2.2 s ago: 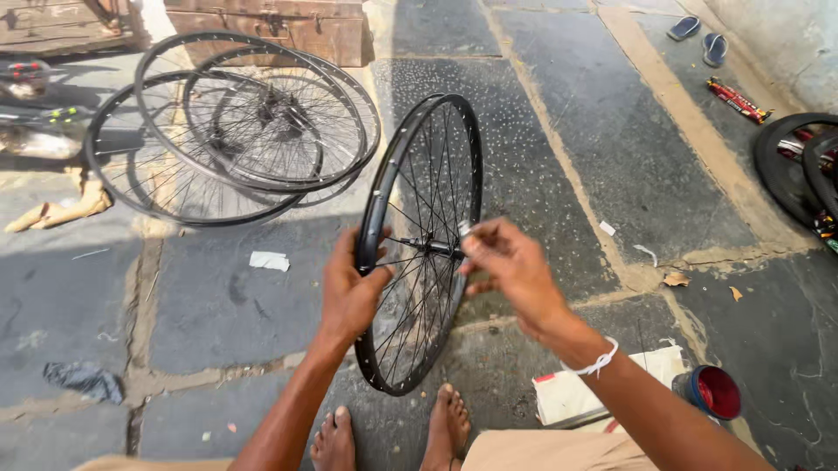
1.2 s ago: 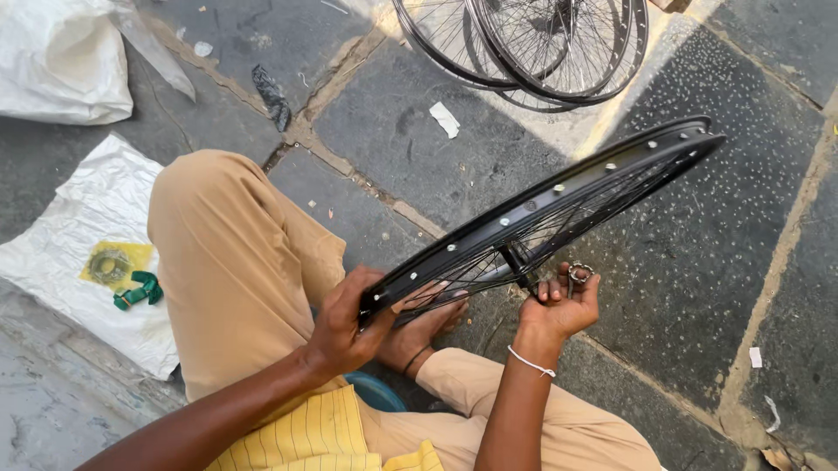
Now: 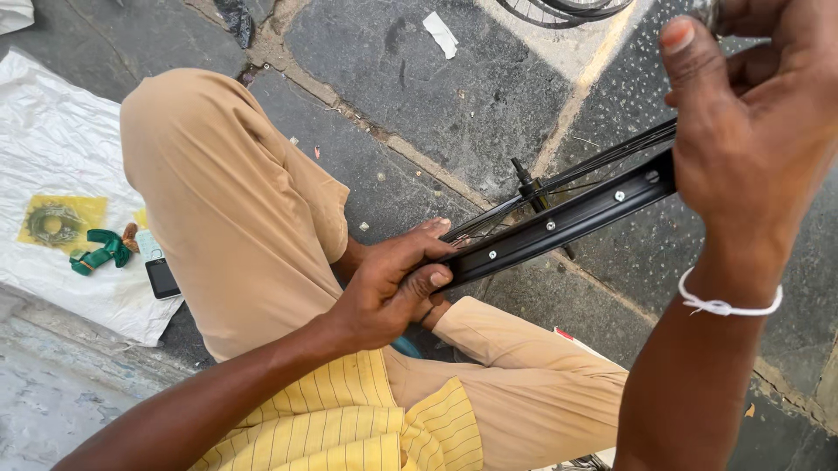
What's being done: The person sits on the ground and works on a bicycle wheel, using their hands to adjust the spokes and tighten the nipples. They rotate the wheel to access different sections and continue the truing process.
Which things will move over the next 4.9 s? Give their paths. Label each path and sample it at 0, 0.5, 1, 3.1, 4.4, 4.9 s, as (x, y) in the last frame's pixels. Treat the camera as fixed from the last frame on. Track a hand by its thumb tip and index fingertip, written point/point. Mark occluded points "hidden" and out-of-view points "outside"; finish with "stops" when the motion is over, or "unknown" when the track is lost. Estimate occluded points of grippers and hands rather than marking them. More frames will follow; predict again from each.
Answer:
black spoked bicycle wheel: (557, 216) (570, 203) (570, 201) (650, 216) (611, 200) (524, 200)
round metal spoke wrench: (707, 13) hidden hidden hidden (721, 255) (421, 237)
left hand: (445, 271)/(454, 257) (405, 269)/(421, 257) (399, 273)/(420, 256) (606, 237)/(593, 225) (447, 234)/(453, 228) (377, 226)/(368, 183)
right hand: (688, 74)/(706, 49) (770, 4)/(768, 10) unknown

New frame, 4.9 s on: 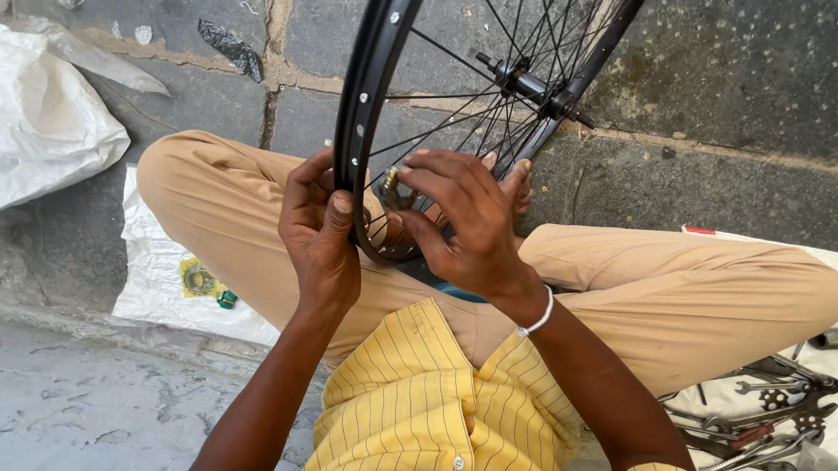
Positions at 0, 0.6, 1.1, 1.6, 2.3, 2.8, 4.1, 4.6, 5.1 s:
black spoked bicycle wheel: (504, 89) (489, 93) (479, 91) stops
round metal spoke wrench: (394, 188) (360, 174) (363, 185) (352, 194) (347, 184) (342, 180) (351, 171) stops
left hand: (344, 197)/(336, 160) (321, 185)/(330, 182) (324, 199)/(333, 188) (315, 191)/(326, 184) (305, 197)/(319, 189) (303, 190)/(319, 189) (311, 174)/(325, 160) (309, 175)/(321, 175) (311, 172)/(322, 169)
right hand: (396, 212)/(410, 172) (368, 196)/(356, 159) (369, 206)/(354, 174) (364, 204)/(350, 167) (359, 211)/(359, 175) (354, 207)/(348, 166) (354, 177)/(353, 142) (360, 192)/(340, 142) (369, 183)/(353, 146)

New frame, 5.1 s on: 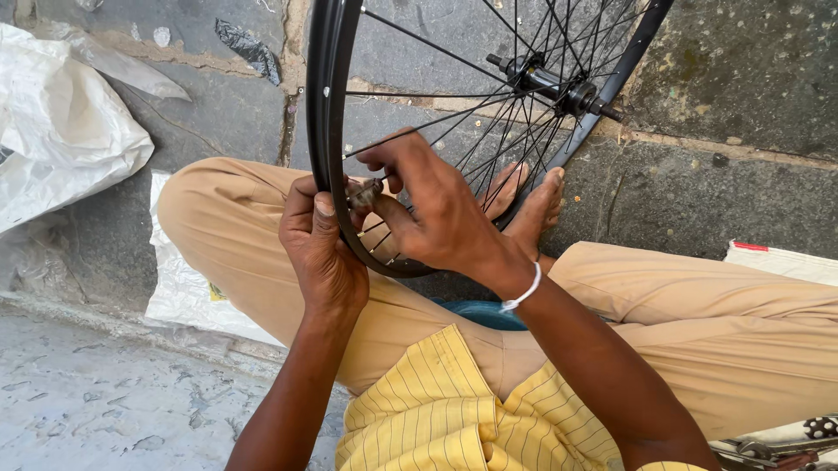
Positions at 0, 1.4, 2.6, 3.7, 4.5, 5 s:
round metal spoke wrench: (365, 194) (410, 163) (370, 199) (369, 196) (391, 182) (363, 206)
left hand: (321, 194)/(336, 185) (299, 150)/(337, 172) (317, 202)/(343, 186) (325, 197)/(344, 190) (289, 155)/(331, 177) (316, 214)/(335, 217)
right hand: (386, 198)/(366, 161) (406, 188)/(427, 151) (374, 223)/(375, 169) (385, 231)/(387, 200) (380, 216)/(399, 183) (384, 229)/(371, 197)

